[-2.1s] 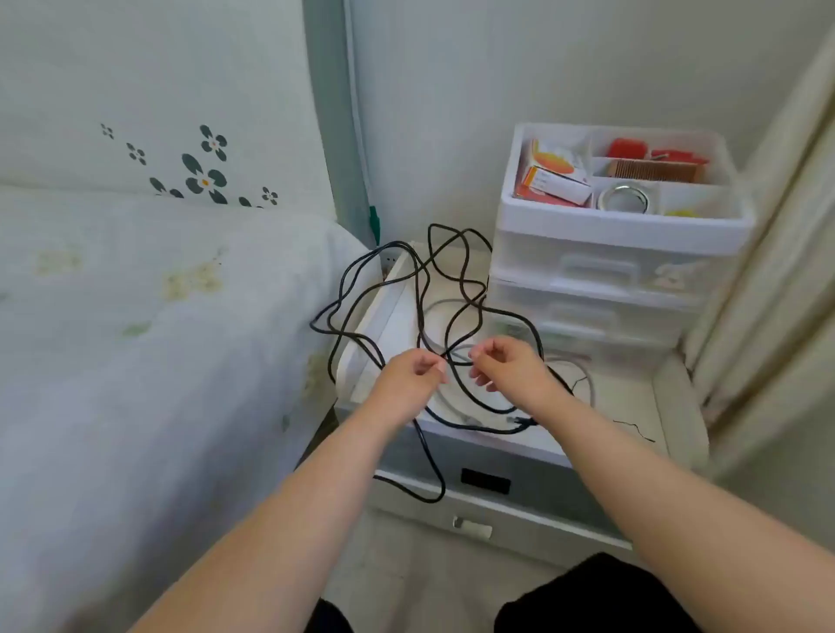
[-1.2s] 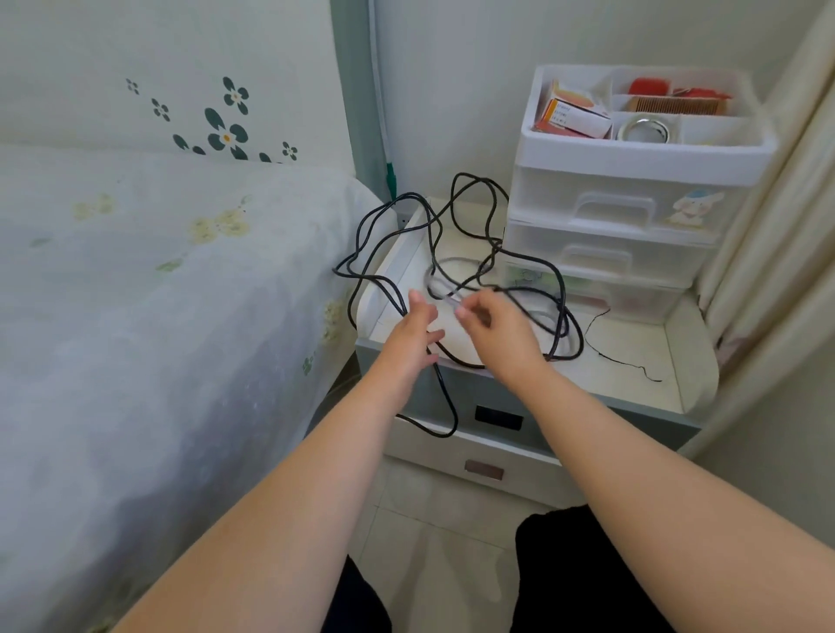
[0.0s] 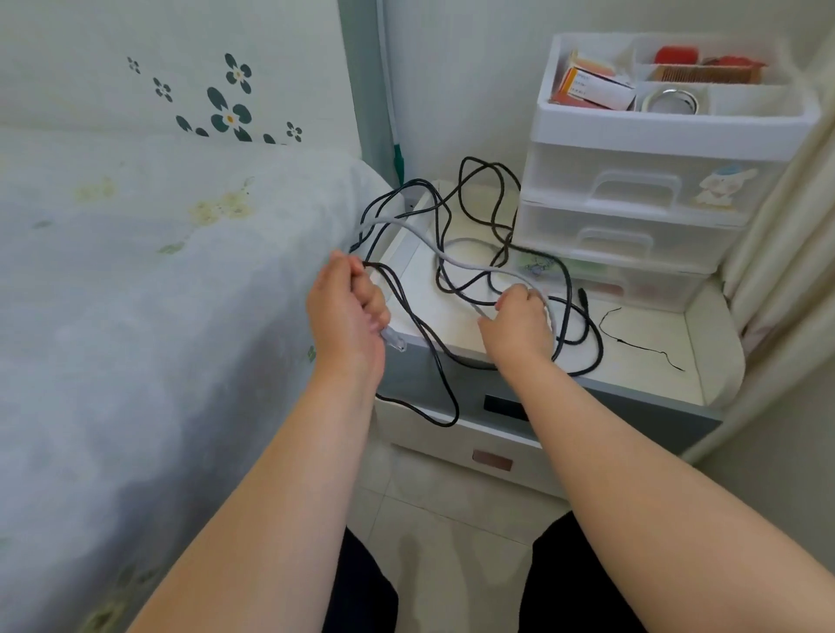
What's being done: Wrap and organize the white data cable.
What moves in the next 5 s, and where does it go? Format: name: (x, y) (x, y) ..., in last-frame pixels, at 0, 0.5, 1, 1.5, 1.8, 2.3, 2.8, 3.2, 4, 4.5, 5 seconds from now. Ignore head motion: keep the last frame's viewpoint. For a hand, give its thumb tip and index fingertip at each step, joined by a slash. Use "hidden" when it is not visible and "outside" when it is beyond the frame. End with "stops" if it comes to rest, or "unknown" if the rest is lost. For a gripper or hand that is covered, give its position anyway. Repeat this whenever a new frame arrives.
white data cable: (457, 264) (436, 263) (425, 273) (403, 320) (415, 326) (440, 304) (303, 264) (338, 248) (384, 244) (418, 316) (411, 325)
black data cable: (441, 268) (441, 268) (436, 285) (432, 286) (432, 283) (432, 285) (445, 291) (441, 289) (427, 289) stops
left hand: (347, 258)/(357, 277) (317, 268)/(323, 296) (310, 276)/(310, 300) (333, 256)/(349, 262) (405, 279)/(407, 297) (412, 283)/(410, 316) (214, 316)/(237, 297) (307, 296)/(296, 304) (341, 294)/(338, 300) (401, 305)/(402, 333) (415, 304)/(417, 357)
right hand: (486, 315)/(507, 299) (493, 293)/(485, 302) (475, 285)/(485, 293) (447, 321)/(436, 311) (435, 310)/(426, 310) (444, 295)/(425, 340) (469, 338)/(473, 312) (440, 338)/(452, 300) (488, 275)/(478, 278) (447, 258)/(428, 232) (430, 262)/(427, 237)

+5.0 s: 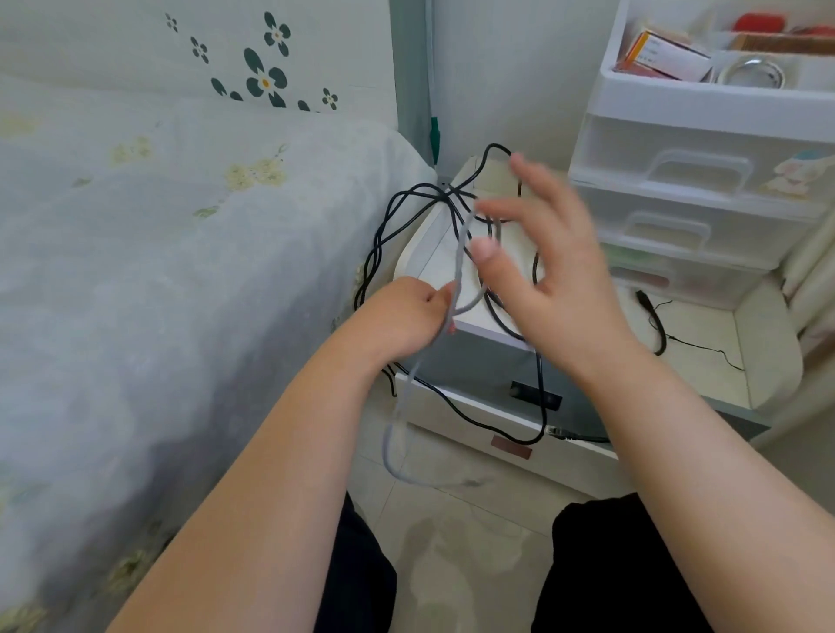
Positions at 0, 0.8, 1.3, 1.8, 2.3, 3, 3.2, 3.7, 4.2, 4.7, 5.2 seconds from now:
white data cable: (454, 300) (449, 301) (475, 309) (445, 316) (500, 335) (491, 310) (480, 300) (440, 309) (443, 330) (489, 322) (506, 309)
left hand: (455, 280)/(453, 335) (446, 228)/(470, 303) (464, 239)/(498, 279) (454, 236)/(449, 200) (496, 272)/(494, 331) (476, 235)/(479, 293) (474, 245)/(516, 265) (430, 228)/(450, 222) (456, 275)/(462, 302) (476, 239)/(471, 303) (491, 244)/(515, 292)
right hand: (483, 232)/(478, 207) (497, 277)/(504, 292) (504, 254)/(483, 261) (441, 361)/(433, 357) (475, 317)/(498, 331) (507, 249)/(513, 266) (505, 251)/(495, 271) (441, 344)/(449, 350) (450, 340)/(458, 321) (512, 249)/(474, 293) (529, 238)/(534, 294)

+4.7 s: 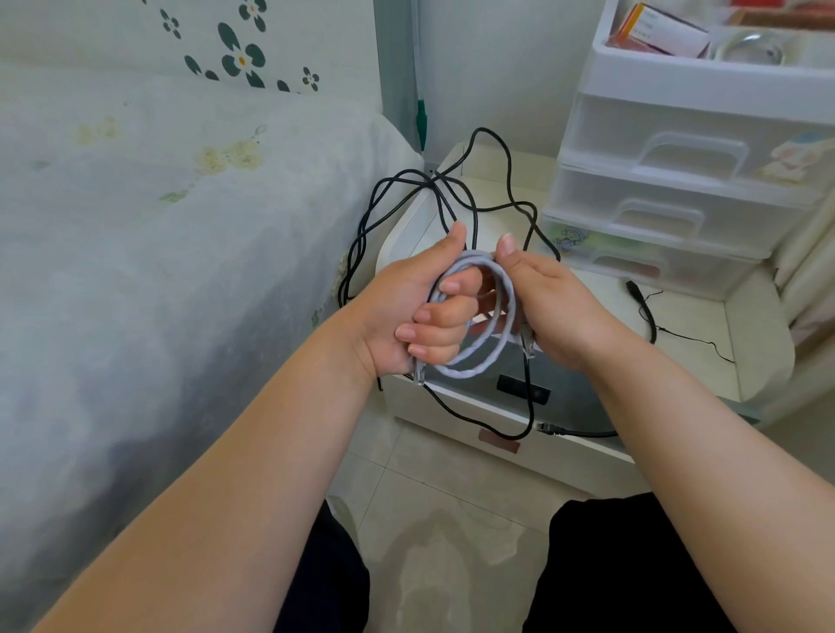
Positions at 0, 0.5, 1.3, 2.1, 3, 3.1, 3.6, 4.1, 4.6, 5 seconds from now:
white data cable: (472, 313) (491, 300) (574, 313) (588, 310) (546, 256) (544, 261) (500, 243) (433, 283) (418, 322) (429, 312)
white twist tie: hidden hidden hidden hidden (573, 244) (551, 247) (480, 239) (426, 231) (430, 243) (433, 252)
left hand: (458, 224)/(452, 293) (475, 230)/(499, 281) (554, 247)/(558, 293) (565, 247)/(566, 289) (509, 212)/(534, 255) (510, 213)/(533, 256) (474, 213)/(490, 255) (403, 223)/(416, 253) (412, 234)/(409, 264) (419, 230)/(434, 273)
right hand: (497, 236)/(457, 283) (515, 224)/(520, 283) (667, 259)/(647, 277) (715, 322)/(722, 305) (608, 244)/(607, 256) (583, 254)/(581, 261) (489, 250)/(477, 254) (414, 247)/(421, 228) (418, 249)/(414, 245) (447, 243)/(438, 244)

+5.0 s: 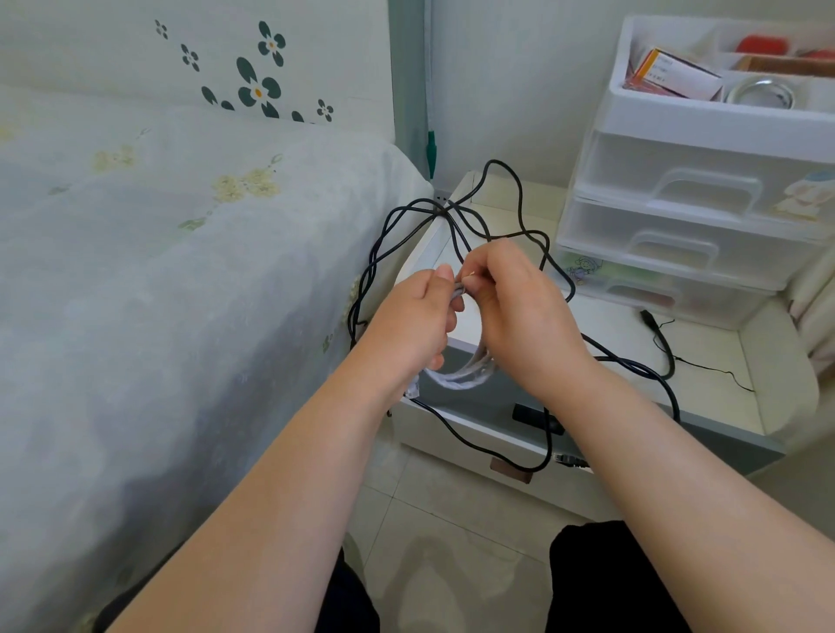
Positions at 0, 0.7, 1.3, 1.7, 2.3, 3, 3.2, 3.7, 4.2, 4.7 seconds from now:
white data cable: (457, 346) (457, 394) (440, 440) (431, 464) (470, 381) (471, 365) (471, 339) (444, 277) (470, 283) (491, 359)
white twist tie: (461, 286) (465, 319) (477, 384) hidden hidden hidden hidden hidden (506, 303) (541, 341)
left hand: (447, 264)/(462, 307) (480, 329)/(475, 363) (484, 398)/(465, 422) (477, 431)/(457, 448) (480, 382)/(472, 368) (475, 318)/(489, 325) (480, 284)/(496, 287) (414, 248)/(444, 272) (448, 259)/(469, 275) (428, 360)/(458, 364)
right hand: (474, 277)/(466, 278) (466, 319)/(466, 319) (477, 379)/(479, 379) (469, 413)/(467, 420) (476, 361)/(491, 390) (484, 326)/(496, 348) (482, 303)/(490, 324) (470, 300)/(472, 316) (520, 292)/(533, 324) (536, 337)/(560, 355)

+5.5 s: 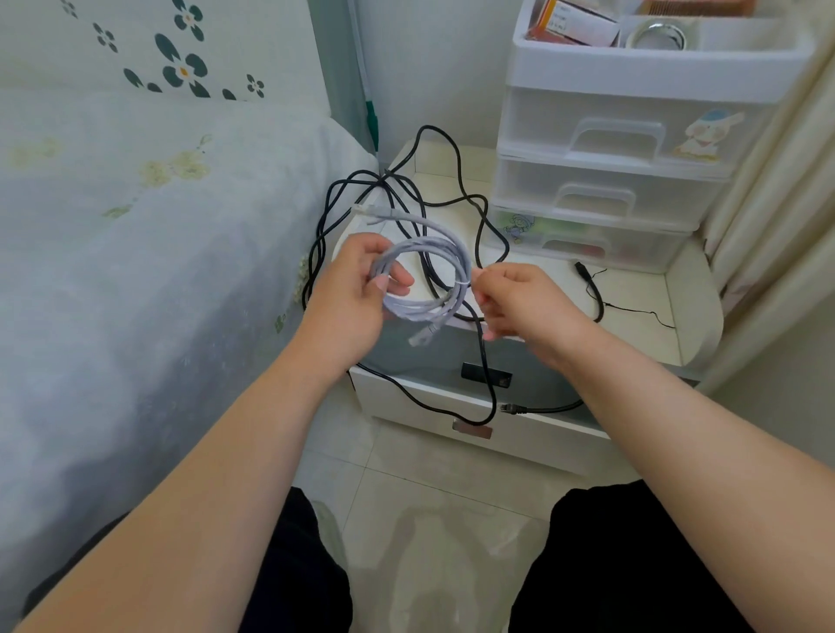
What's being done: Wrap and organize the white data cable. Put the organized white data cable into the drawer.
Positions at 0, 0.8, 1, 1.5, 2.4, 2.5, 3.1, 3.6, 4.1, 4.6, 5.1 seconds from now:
white data cable: (423, 277) (475, 284) (494, 266) (551, 258) (508, 237) (499, 227) (454, 223) (467, 215) (485, 219) (530, 159) (570, 185)
white twist tie: (465, 283) (515, 288) (529, 276) (528, 254) (526, 216) (525, 207) (479, 203) (494, 185) (507, 192) (558, 120) hidden
left hand: (377, 276)/(397, 247) (425, 272)/(453, 255) (446, 259)/(466, 236) (530, 263)/(541, 245) (505, 240)/(503, 224) (489, 234)/(486, 218) (442, 231)/(439, 218) (456, 227)/(457, 216) (476, 223)/(483, 220) (514, 195)/(538, 193) (541, 201)/(559, 209)
right hand: (473, 273)/(481, 300) (521, 307)/(497, 306) (542, 273)/(518, 274) (575, 239)/(570, 232) (527, 207)/(527, 204) (565, 171)/(564, 185) (575, 167)/(571, 194) (602, 146)/(609, 169) (530, 167)/(538, 138) (567, 206)/(560, 193) (607, 183)/(606, 192)

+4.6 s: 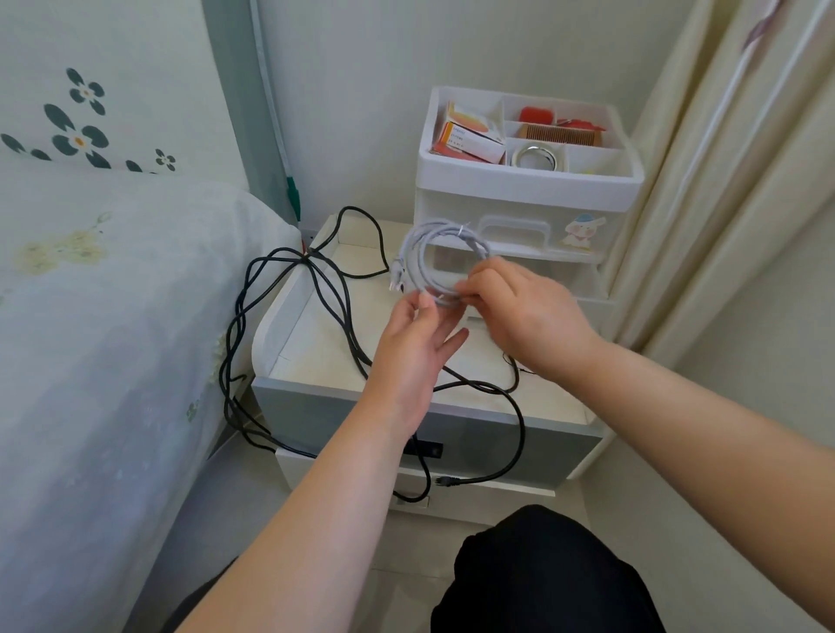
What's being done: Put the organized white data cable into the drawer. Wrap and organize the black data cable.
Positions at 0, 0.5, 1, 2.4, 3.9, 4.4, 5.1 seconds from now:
white data cable: (441, 261) (479, 271) (478, 271) hidden hidden hidden hidden
black data cable: (355, 346) (355, 346) (355, 346) (346, 352) (280, 406) (236, 472) (258, 577)
translucent plastic drawer: (515, 290) (515, 290) (503, 293) (501, 282) stops
left hand: (429, 295)/(450, 290) (453, 300)/(470, 303) (450, 302)/(466, 311) (369, 334)/(370, 350) (220, 339)/(242, 321) (282, 363)/(288, 395) (286, 356)/(289, 403)
right hand: (477, 301)/(470, 290) (509, 271)/(509, 277) (492, 297)/(498, 276) (437, 330)/(441, 326) (300, 442)/(316, 448) (268, 463)/(302, 460) (311, 360)/(330, 395)

